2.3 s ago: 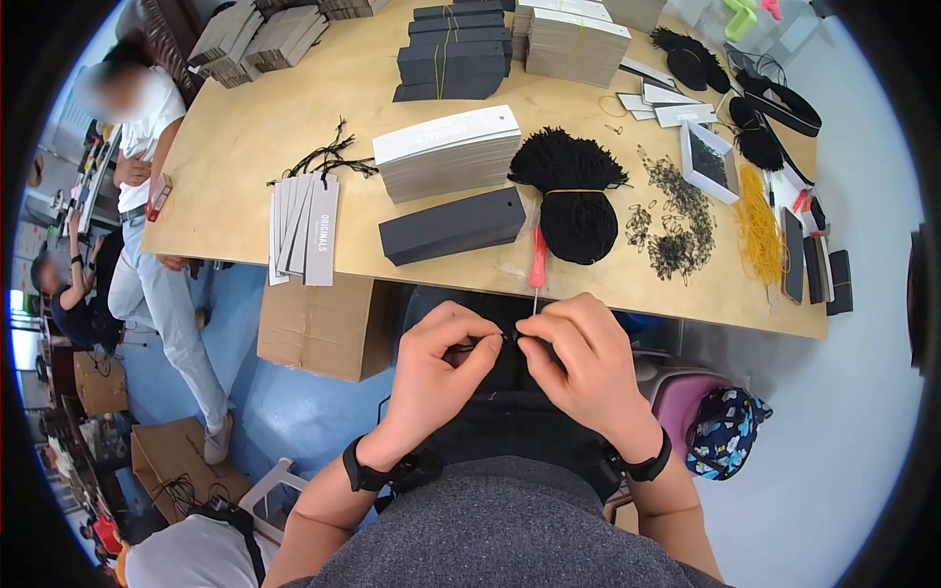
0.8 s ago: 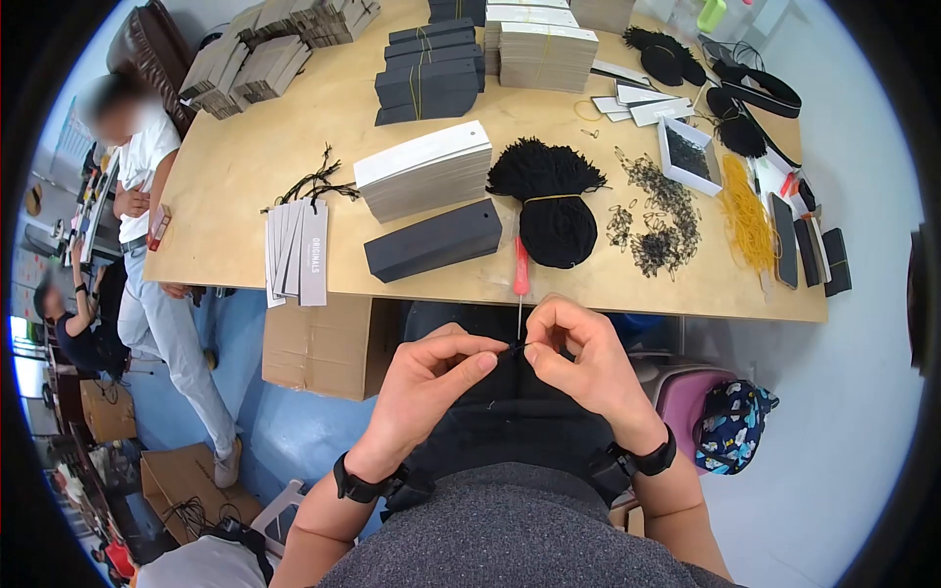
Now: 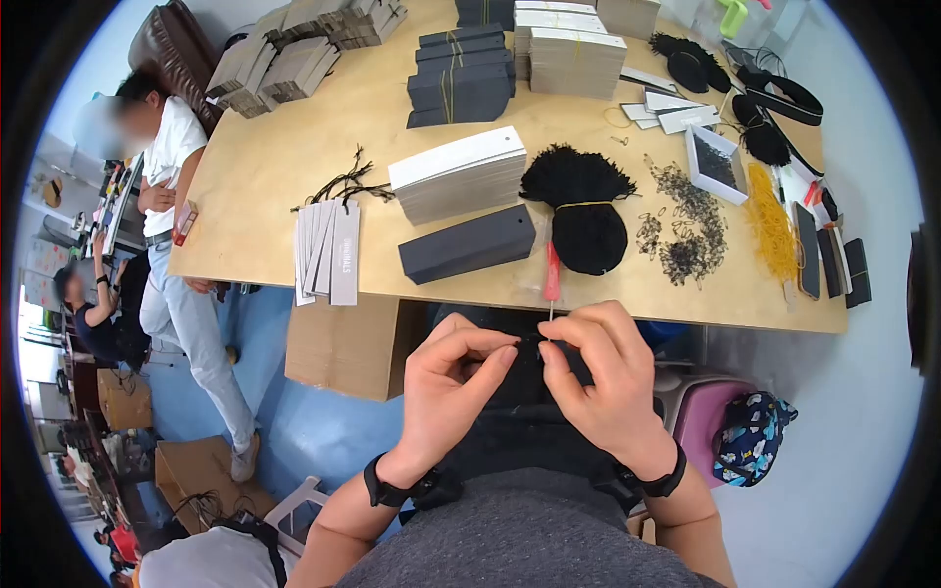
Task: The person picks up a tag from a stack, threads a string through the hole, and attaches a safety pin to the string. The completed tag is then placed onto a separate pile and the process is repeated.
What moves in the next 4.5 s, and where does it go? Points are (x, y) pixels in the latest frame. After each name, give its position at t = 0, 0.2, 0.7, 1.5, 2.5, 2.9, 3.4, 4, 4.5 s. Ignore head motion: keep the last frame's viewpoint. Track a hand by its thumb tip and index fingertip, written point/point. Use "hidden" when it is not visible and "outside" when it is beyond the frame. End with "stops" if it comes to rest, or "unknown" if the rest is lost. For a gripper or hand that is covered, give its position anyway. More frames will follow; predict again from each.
right hand: (545, 350)/(552, 331) (538, 358)/(542, 347) (540, 349)/(544, 340) (533, 353)/(541, 340) (539, 360)/(541, 350) (540, 357)/(546, 347) (540, 353)/(543, 346) (544, 349)/(547, 343) (546, 350)/(551, 342)

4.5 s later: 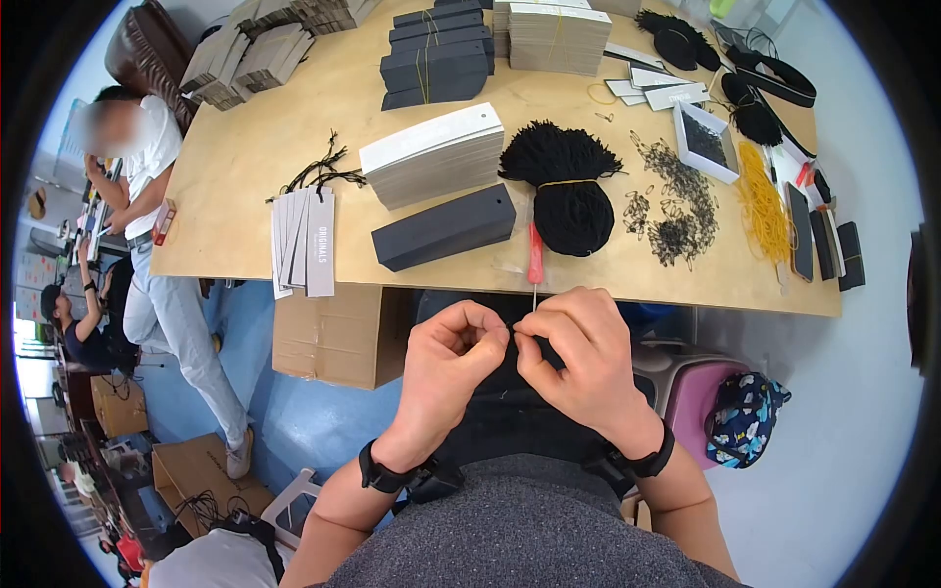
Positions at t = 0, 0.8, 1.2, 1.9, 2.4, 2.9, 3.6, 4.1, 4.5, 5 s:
left hand: (502, 333)/(504, 331) (494, 322)/(494, 322) (492, 319)/(502, 312) unknown
right hand: (530, 338)/(535, 329) (530, 343)/(538, 296) (527, 335)/(538, 319) (526, 334)/(534, 315) (537, 342)/(533, 315) (552, 320)/(560, 312) (545, 350)/(556, 343) (543, 354)/(554, 347) (523, 354)/(536, 347) (528, 356)/(541, 344)

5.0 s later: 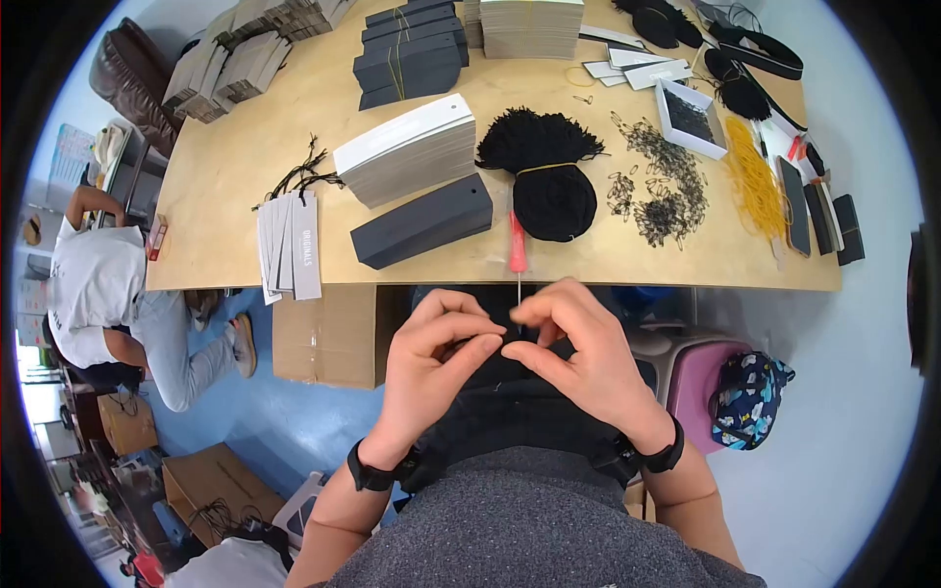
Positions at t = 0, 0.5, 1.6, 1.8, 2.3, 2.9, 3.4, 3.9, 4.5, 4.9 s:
black string with safety pin: (507, 334) (503, 328) (493, 326) (494, 328) (494, 322) (499, 321) (494, 317) (491, 321) (494, 319) (491, 327)
left hand: (492, 338)/(495, 328) (487, 330)/(496, 328) (481, 332)/(478, 324) (481, 325)/(480, 326) (483, 324)/(488, 322) (487, 327)/(486, 321) (481, 316)/(489, 316) (480, 323)/(488, 319) stops
right hand: (511, 346)/(525, 334) (531, 332)/(530, 315) (510, 336)/(511, 321) (520, 326)/(524, 306) (506, 336)/(510, 314) (512, 334)/(516, 316) (509, 327)/(511, 306) (507, 335)/(503, 313) (513, 325)/(513, 310) (504, 337)/(507, 319)

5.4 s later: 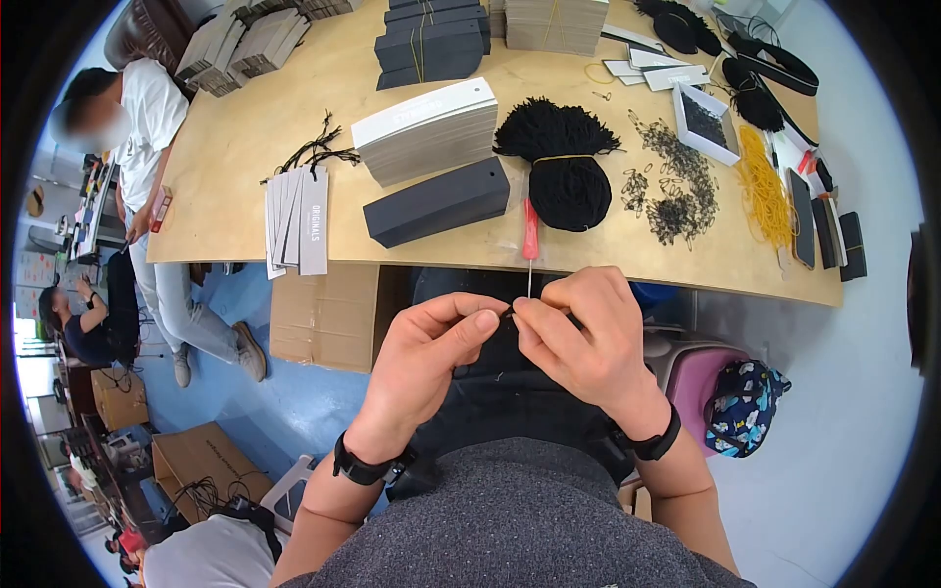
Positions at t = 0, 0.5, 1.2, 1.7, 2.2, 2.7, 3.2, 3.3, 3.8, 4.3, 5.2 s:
black string with safety pin: (509, 310) (510, 312) (546, 318) (543, 314) (549, 325) (546, 337) (557, 331) (554, 335) (535, 316) (531, 317) (515, 335)
white paper tag: (423, 112) (423, 112) (423, 112) (433, 101) (434, 179) (430, 185) (493, 309) (500, 311) (501, 303) (500, 335) (473, 342)
dark gray paper tag: (434, 187) (434, 187) (434, 187) (434, 187) (434, 187) (442, 194) (474, 254) (479, 265) (501, 308) (500, 340) hidden
left hand: (487, 316)/(500, 307) (483, 312)/(502, 305) (524, 329)/(532, 318) (455, 118)/(458, 79) (447, 177)/(442, 140) (446, 199)/(446, 156) (505, 327)/(510, 284) (513, 328)/(522, 285) (514, 314)/(519, 284) (514, 340)/(526, 323) (482, 351)/(494, 334)
right hand: (527, 322)/(529, 305) (534, 316)/(533, 303) (610, 325)/(619, 259) (554, 327)/(553, 325) (564, 350)/(562, 342) (562, 361)/(561, 353) (579, 349)/(580, 344) (572, 355)/(571, 347) (547, 327)/(551, 319) (532, 346)/(534, 348) (539, 334)/(536, 356)

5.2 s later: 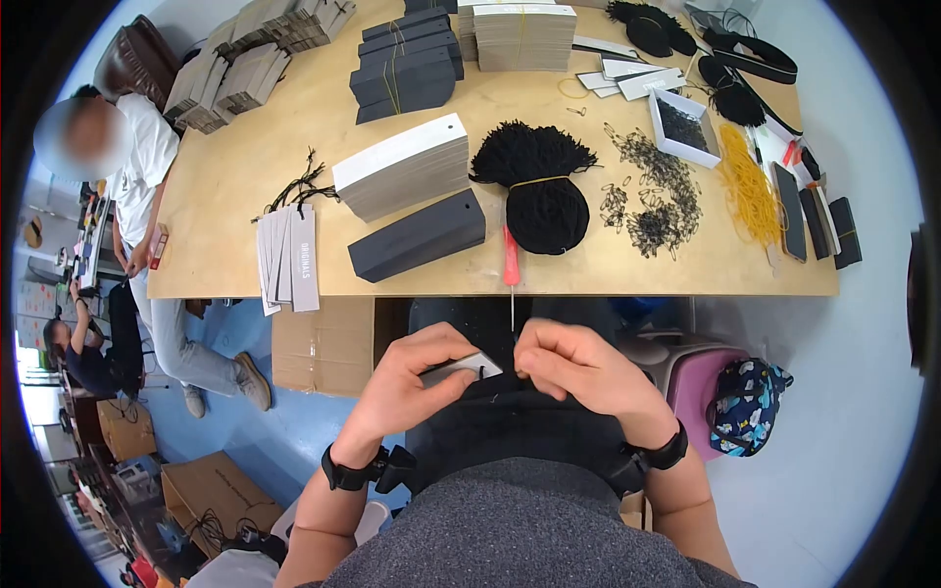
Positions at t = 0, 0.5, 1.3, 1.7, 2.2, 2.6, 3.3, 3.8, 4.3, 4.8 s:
black string with safety pin: (497, 362) (490, 377) (327, 259) (291, 199) (308, 195) stops
white paper tag: (460, 369) (468, 368) (322, 331) (301, 260) stops
black string: hidden hidden hidden hidden (548, 226) (539, 283) (525, 316) (532, 326) (513, 331) (517, 335)
left hand: (469, 378)/(479, 361) (480, 377)/(492, 361) (314, 336)/(306, 270) (288, 254)/(291, 209) (374, 333)/(383, 306) (509, 286)/(547, 289) (510, 311)/(534, 313) (520, 332)/(533, 332) (506, 334)/(508, 333) (510, 336)/(511, 334)
right hand: (521, 359)/(520, 380) (499, 387)/(505, 371) (547, 374)/(514, 360) (543, 390)/(523, 374) (552, 235)/(559, 226) (542, 332)/(551, 327) (541, 330)/(545, 312) (538, 334)/(543, 316) (629, 260)/(635, 257) (633, 236)/(642, 235)

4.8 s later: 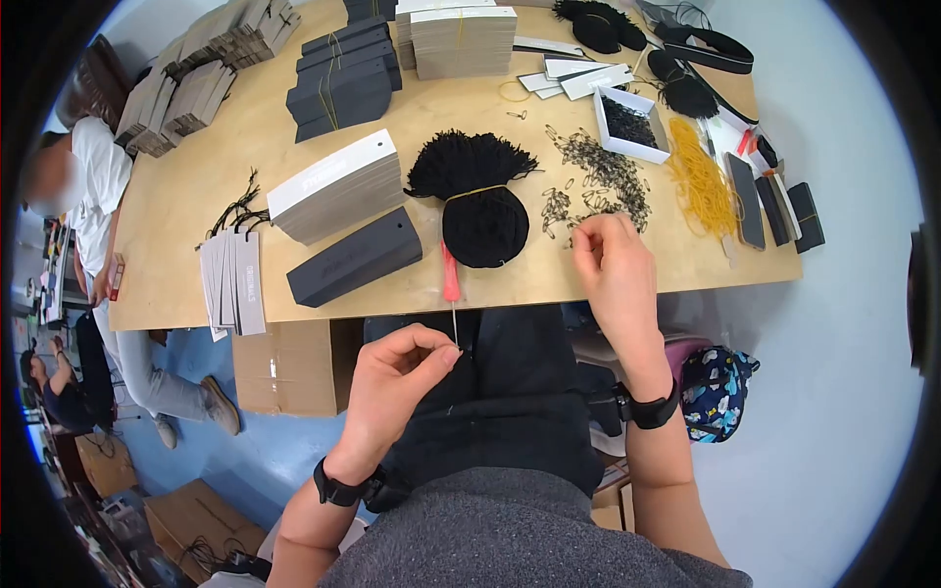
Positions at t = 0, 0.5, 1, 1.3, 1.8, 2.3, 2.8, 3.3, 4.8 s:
small black safety pin: (578, 229) (564, 253) (484, 340) (478, 344) (474, 346) (478, 342) (466, 358) (452, 361) (455, 363)
left hand: (452, 353)/(454, 351) (458, 345)/(462, 339) (457, 344)/(465, 337) (458, 347)/(467, 338) (456, 346)/(466, 343) (443, 350)/(456, 344) (450, 366)/(455, 349) (446, 359)/(453, 357) (445, 371)/(448, 366)
right hand: (577, 241)/(586, 239) (571, 251)/(582, 241) (493, 331)/(505, 317) (489, 336)/(499, 321) (481, 350)/(494, 332) (492, 348)/(498, 336) (472, 368)/(479, 358) (471, 364)/(465, 347) (469, 366)/(469, 352)

